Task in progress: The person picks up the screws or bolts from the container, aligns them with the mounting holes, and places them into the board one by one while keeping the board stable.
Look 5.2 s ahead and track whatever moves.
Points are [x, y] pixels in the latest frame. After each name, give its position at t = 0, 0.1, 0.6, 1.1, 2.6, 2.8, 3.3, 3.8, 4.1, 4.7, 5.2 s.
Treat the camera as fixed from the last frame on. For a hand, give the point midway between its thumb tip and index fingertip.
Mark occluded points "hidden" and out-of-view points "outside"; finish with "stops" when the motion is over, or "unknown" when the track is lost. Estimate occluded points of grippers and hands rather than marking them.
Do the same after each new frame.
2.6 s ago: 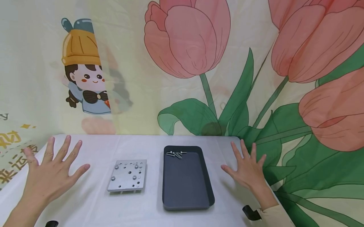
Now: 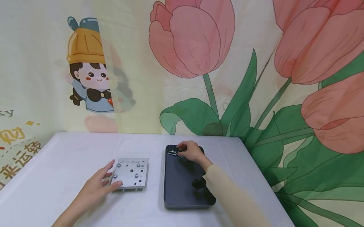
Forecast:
silver bolt: [172, 154] [172, 154] [172, 154] [173, 155] [173, 151] [173, 150] [167, 147] [156, 147] [146, 149] [128, 153] [124, 157]
right hand: [176, 151] [176, 152] [174, 156] [173, 157] [172, 148] [171, 147] [165, 144] [153, 145] [143, 147] [126, 151] [120, 155]

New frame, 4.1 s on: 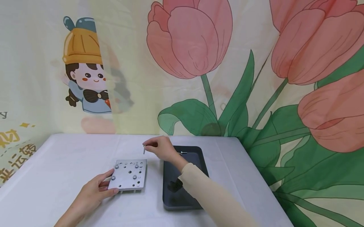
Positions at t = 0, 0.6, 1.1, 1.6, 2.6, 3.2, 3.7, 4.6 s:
silver bolt: [144, 150] [127, 155] [122, 158] [120, 160] [121, 164] stops
right hand: [142, 148] [124, 153] [119, 157] [117, 159] [138, 146] [173, 144] [174, 152] [172, 157]

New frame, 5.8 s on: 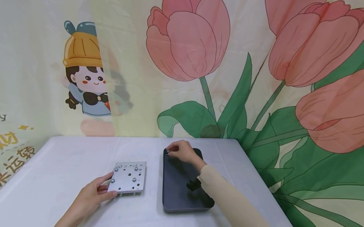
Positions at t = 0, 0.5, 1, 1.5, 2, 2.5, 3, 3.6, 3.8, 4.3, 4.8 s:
silver bolt: [168, 153] [159, 153] [147, 155] [137, 158] [132, 161] [130, 162] [130, 164] stops
right hand: [166, 153] [156, 151] [144, 153] [134, 157] [129, 159] [127, 161] [128, 163] [156, 147] [167, 145] [177, 153] [177, 157]

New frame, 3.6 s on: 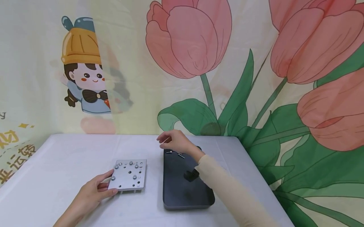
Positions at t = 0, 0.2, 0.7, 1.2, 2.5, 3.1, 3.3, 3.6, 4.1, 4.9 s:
silver bolt: [181, 156] [181, 156] [181, 156] [179, 154] [177, 152] [170, 149] [167, 150] [163, 149] [155, 150] [143, 156]
right hand: [157, 145] [167, 143] [178, 151] [177, 155] [175, 152] [168, 148] [164, 148] [160, 149] [152, 150] [141, 156]

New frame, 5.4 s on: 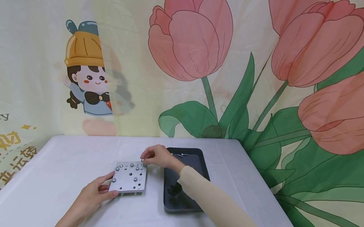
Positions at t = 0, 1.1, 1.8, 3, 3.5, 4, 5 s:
silver bolt: [185, 154] hidden hidden [187, 158] [186, 157] [183, 156] [157, 159]
right hand: [140, 162] [148, 157] [180, 152] [185, 160] [185, 160] [182, 157] [155, 160]

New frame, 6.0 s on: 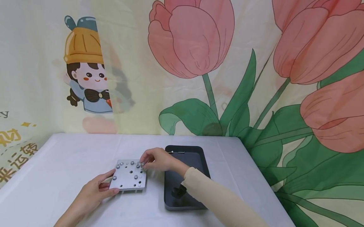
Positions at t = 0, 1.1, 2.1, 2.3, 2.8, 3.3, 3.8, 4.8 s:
right hand: [141, 167] [139, 172] [179, 150] [181, 152] [182, 155] [181, 156] [179, 157] [176, 152]

